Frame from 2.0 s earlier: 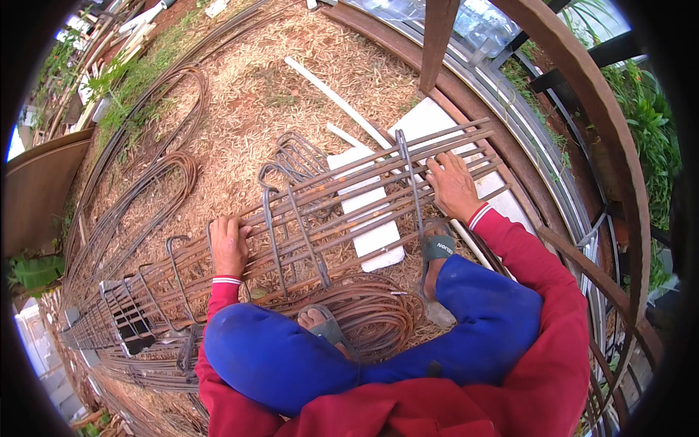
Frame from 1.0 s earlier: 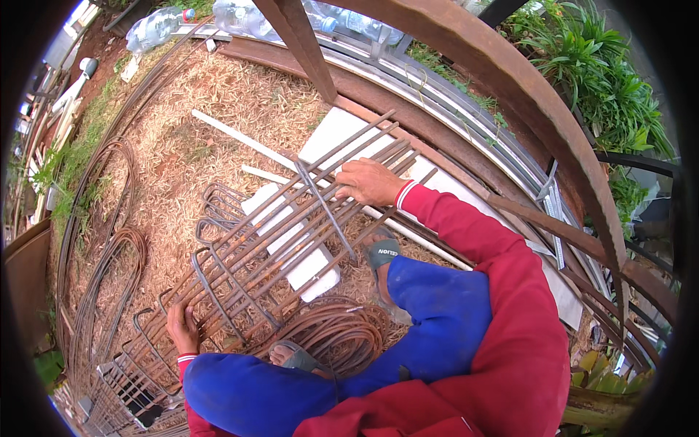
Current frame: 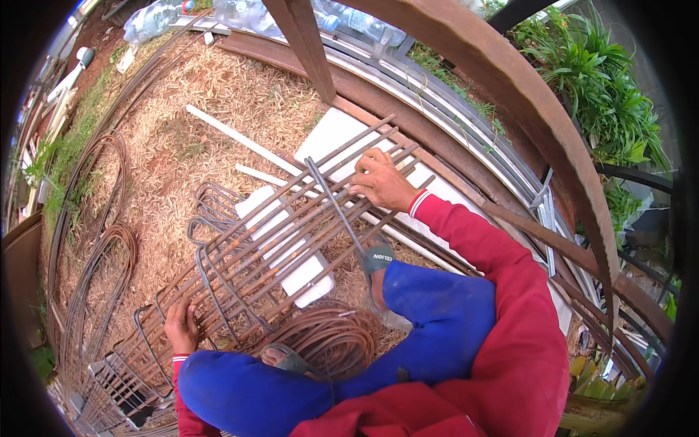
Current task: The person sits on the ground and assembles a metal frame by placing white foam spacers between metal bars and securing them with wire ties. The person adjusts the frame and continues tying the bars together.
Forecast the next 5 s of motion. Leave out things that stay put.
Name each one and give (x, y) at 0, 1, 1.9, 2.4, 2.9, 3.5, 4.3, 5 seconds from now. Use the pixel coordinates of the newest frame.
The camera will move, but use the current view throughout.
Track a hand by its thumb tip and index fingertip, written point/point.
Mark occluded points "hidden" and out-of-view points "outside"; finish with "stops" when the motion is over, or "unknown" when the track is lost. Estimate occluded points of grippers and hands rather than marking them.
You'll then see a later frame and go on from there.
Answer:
left hand: (189, 306)/(187, 301) (176, 303)/(170, 298) (186, 297)/(179, 295) (200, 317)/(200, 318) (202, 315)/(203, 320) (207, 307)/(207, 317) (213, 334)/(206, 328) (210, 334)/(205, 327)
right hand: (351, 192)/(354, 184) (334, 189)/(345, 177) (342, 179)/(351, 169) (338, 203)/(347, 199) (345, 202)/(348, 197) (349, 196)/(352, 193) (365, 220)/(363, 211) (355, 228)/(356, 214)

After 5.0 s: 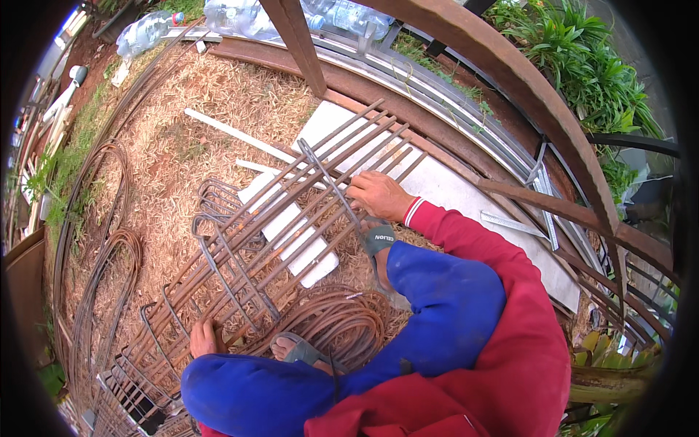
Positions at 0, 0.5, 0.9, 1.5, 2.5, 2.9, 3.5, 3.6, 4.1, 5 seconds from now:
left hand: (218, 327)/(213, 321) (222, 330)/(215, 320) (227, 326)/(220, 316) (212, 319)/(209, 315) (219, 312)/(216, 310) (216, 315)/(213, 311) (208, 314)/(205, 308) (207, 311)/(206, 305) (209, 310)/(207, 305) (203, 316)/(202, 312)
right hand: (355, 208)/(354, 195) (359, 205)/(358, 199) (361, 202)/(359, 193) (361, 182)/(361, 174) (363, 182)/(367, 178) (359, 185)/(363, 183) (362, 175)/(361, 167) (362, 169)/(360, 161) (349, 174)/(353, 171) (343, 180)/(350, 180)

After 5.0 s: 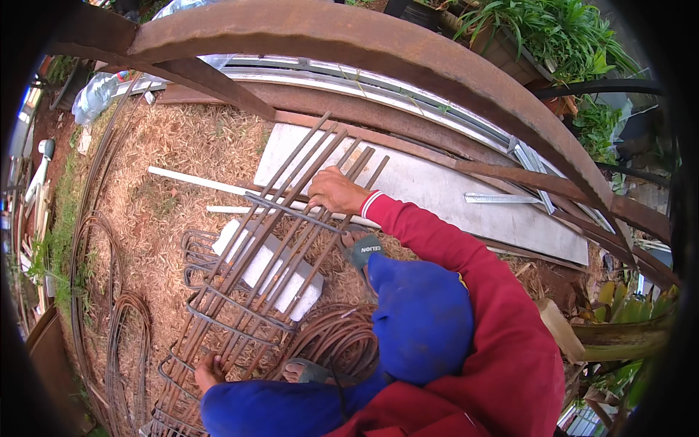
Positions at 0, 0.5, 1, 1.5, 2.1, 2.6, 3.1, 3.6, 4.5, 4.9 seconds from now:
left hand: (216, 358)/(215, 355) (196, 347)/(190, 343) (200, 348)/(191, 345) (200, 349)/(194, 353) (185, 337)/(184, 333) (191, 326)/(193, 330) (189, 330)/(190, 331) (189, 335)/(190, 337) (190, 325)/(193, 331) (188, 325)/(192, 330)
right hand: (309, 206)/(317, 203) (309, 180)/(308, 160) (337, 118)/(344, 126) (356, 117)/(360, 112) (299, 151)/(301, 141) (297, 159)/(311, 153) (298, 163)/(311, 156) (290, 167)/(305, 160) (290, 171)/(303, 161) (288, 174)/(296, 160)

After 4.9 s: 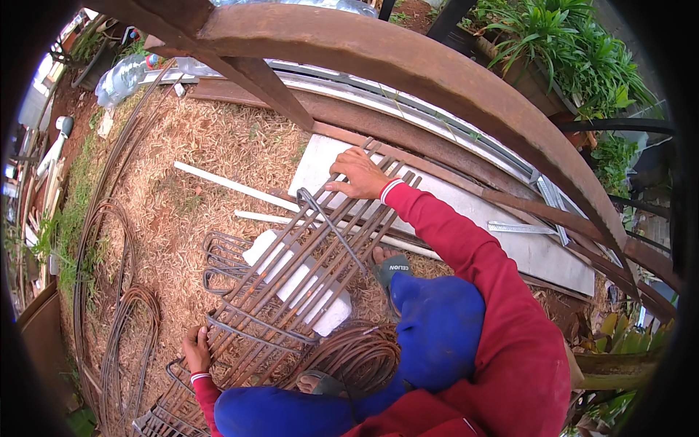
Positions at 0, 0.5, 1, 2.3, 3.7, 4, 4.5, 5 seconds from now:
rusty rebar cage: (260, 308) (261, 306) (263, 306) (257, 314) (249, 329) (252, 323) (268, 319) (272, 316)
gray rectangular rebar stirrup: (333, 227) (333, 227) (333, 227) (333, 227) (312, 256) (317, 260) stops
left hand: (203, 328)/(206, 333) (200, 324)/(201, 330) (198, 322)/(203, 326) (206, 319)/(205, 324) (201, 313)/(198, 312) (245, 238)/(241, 227) (260, 246)/(255, 239) (237, 266)/(230, 246)
right hand: (326, 189)/(334, 175) (327, 181)/(335, 169) (337, 205)/(341, 194) (418, 185)/(413, 192) (344, 302)/(353, 286) (342, 312)/(356, 307) (342, 302)/(345, 303) (379, 256)/(379, 200)

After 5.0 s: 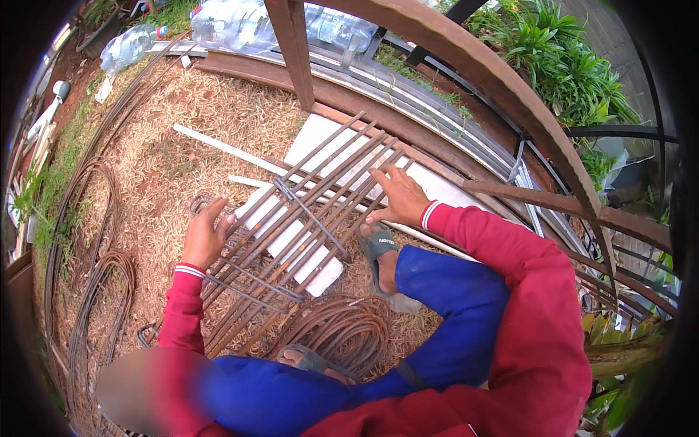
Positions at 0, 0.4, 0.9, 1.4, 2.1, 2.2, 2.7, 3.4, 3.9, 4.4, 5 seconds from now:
rusty rebar cage: (253, 279) (253, 279) (253, 279) (253, 279) (253, 279) (253, 279) (253, 279) (267, 272) stops
gray rectangular rebar stirrup: (312, 217) (312, 217) (308, 218) (320, 199) (326, 207) (327, 207) (327, 205) (330, 192) stops
left hand: (230, 219)/(225, 199) (261, 215)/(251, 187) (287, 185)/(278, 175) (296, 176)/(287, 163) (309, 185)/(287, 167) (308, 186)/(287, 167) (307, 192)/(286, 164) (294, 170)/(281, 160) (282, 176)/(275, 178) (284, 175)/(277, 179) (280, 173)/(274, 185)
right hand: (369, 222)/(372, 170) (361, 212)/(376, 166) (333, 247)/(343, 244) (343, 233)/(351, 226) unknown

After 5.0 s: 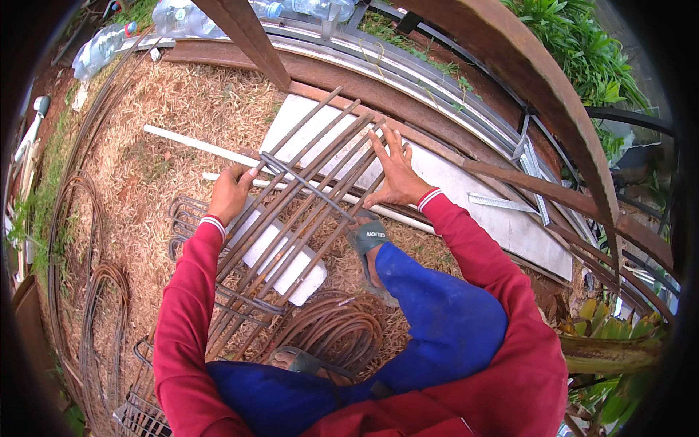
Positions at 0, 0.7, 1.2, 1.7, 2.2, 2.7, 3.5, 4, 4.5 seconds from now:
left hand: (254, 169)/(249, 181) (254, 170)/(249, 178) (250, 177)/(248, 176) (254, 173)/(255, 171) (273, 157)/(268, 150) stops

